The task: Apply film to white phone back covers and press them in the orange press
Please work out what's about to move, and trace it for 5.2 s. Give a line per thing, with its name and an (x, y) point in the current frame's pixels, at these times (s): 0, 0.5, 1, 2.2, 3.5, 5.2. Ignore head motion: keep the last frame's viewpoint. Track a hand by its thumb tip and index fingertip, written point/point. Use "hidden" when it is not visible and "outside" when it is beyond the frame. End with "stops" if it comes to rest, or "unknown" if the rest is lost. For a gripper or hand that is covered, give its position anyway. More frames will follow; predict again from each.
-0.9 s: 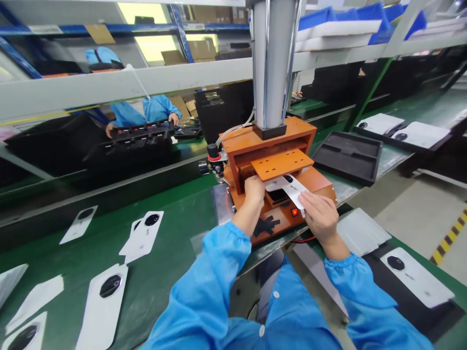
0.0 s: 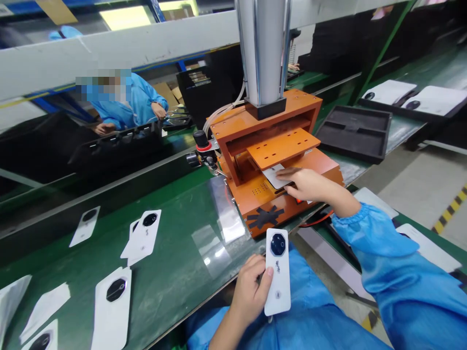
white phone back cover: (277, 271) (279, 241) (307, 268) hidden hidden hidden
white phone back cover: (85, 227) (85, 227) (85, 227) (85, 227) (85, 227) (112, 190)
clear film sheet: (210, 248) (210, 248) (210, 248) (210, 248) (199, 241) (217, 227)
left hand: (272, 266)/(274, 282) (272, 252)/(269, 262) (293, 268)/(300, 274) (201, 269)/(206, 266) (200, 235)/(200, 234) (130, 187)/(123, 184)
right hand: (285, 185)/(273, 178) (337, 206)/(334, 191) (336, 255)/(319, 246) (301, 262)/(299, 264) (197, 234)/(197, 234) unknown

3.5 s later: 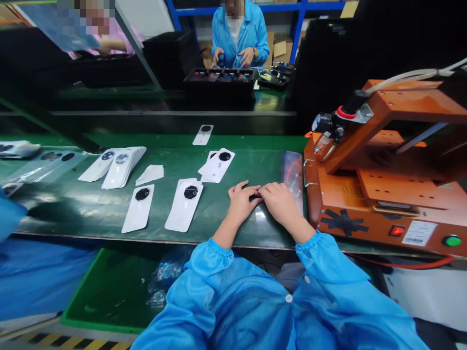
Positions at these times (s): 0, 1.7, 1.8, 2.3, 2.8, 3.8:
white phone back cover: (204, 134) (227, 121) (240, 124) (257, 230) stops
clear film sheet: (261, 202) (274, 200) stops
left hand: (261, 198)/(261, 197) (232, 125)/(227, 120) (232, 136)/(230, 125) (259, 254)/(253, 231) (265, 265)/(259, 241) (264, 262)/(258, 241)

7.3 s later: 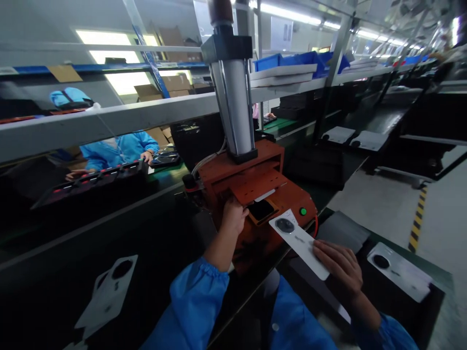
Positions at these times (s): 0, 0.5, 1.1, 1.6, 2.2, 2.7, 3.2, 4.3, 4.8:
white phone back cover: (263, 195) (250, 209) (270, 318) (261, 310) (266, 302) (265, 274) (270, 296) (387, 270) (394, 276)
white phone back cover: (300, 243) (289, 242) (263, 212) (247, 202) (253, 208) (259, 215) stops
left hand: (241, 196)/(238, 197) (243, 196)/(236, 200) (262, 311)/(263, 328) (254, 302)/(254, 318) (260, 301)/(261, 310) (260, 288)/(261, 295) (263, 297)/(268, 294) unknown
right hand: (319, 266)/(310, 254) (309, 258)/(303, 246) (280, 218)/(269, 210) (262, 205)/(255, 204) (262, 212)/(254, 207) (309, 232)/(303, 216) (302, 248)/(299, 235) (401, 266)/(397, 268) unknown

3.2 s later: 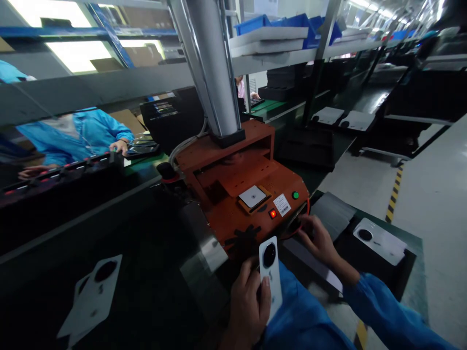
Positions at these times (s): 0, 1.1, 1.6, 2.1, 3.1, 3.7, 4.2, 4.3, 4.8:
white phone back cover: (271, 278) (380, 243) (387, 248) (387, 248) hidden hidden hidden hidden hidden
clear film sheet: (199, 276) (199, 276) (199, 276) (199, 276) (199, 276) (199, 276) (195, 279) (195, 279) (193, 286)
right hand: (301, 229)/(297, 217) (395, 239)/(390, 240) unknown

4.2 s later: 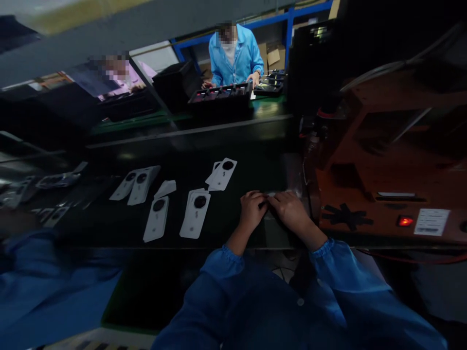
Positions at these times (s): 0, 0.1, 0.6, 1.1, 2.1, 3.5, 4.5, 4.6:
white phone back cover: (223, 174) (223, 174) (223, 174) (223, 174) (223, 173) (259, 230) stops
left hand: (267, 203)/(270, 202) (268, 204)/(271, 202) (260, 186)/(265, 183) (266, 190)/(269, 187) (224, 163)/(220, 157) (263, 258)/(252, 238) stops
right hand: (272, 203)/(269, 201) (274, 204)/(271, 202) (275, 211)/(269, 207) (270, 188)/(268, 188) (287, 244)/(284, 243) (252, 209)/(252, 211) stops

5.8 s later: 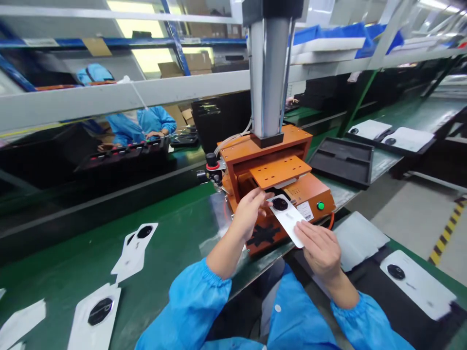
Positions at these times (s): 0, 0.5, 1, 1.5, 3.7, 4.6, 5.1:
white phone back cover: (286, 183) (273, 187) (270, 295) (284, 267) hidden hidden hidden
white phone back cover: (289, 219) (297, 199) (274, 192) (275, 194) (279, 203) stops
clear film sheet: (214, 256) (214, 256) (214, 256) (214, 256) (214, 256) (211, 272) (207, 284)
left hand: (266, 192)/(267, 189) (264, 179)/(263, 184) (262, 285)/(263, 301) (273, 273)/(275, 280) (212, 303)/(215, 279) (199, 242)/(200, 240) (204, 284)/(205, 280)
right hand: (309, 240)/(293, 230) (309, 219)/(298, 211) (279, 198)/(270, 195) (284, 209)/(273, 201) (327, 267)/(323, 267) (222, 276)/(213, 275) (211, 284)/(206, 281)

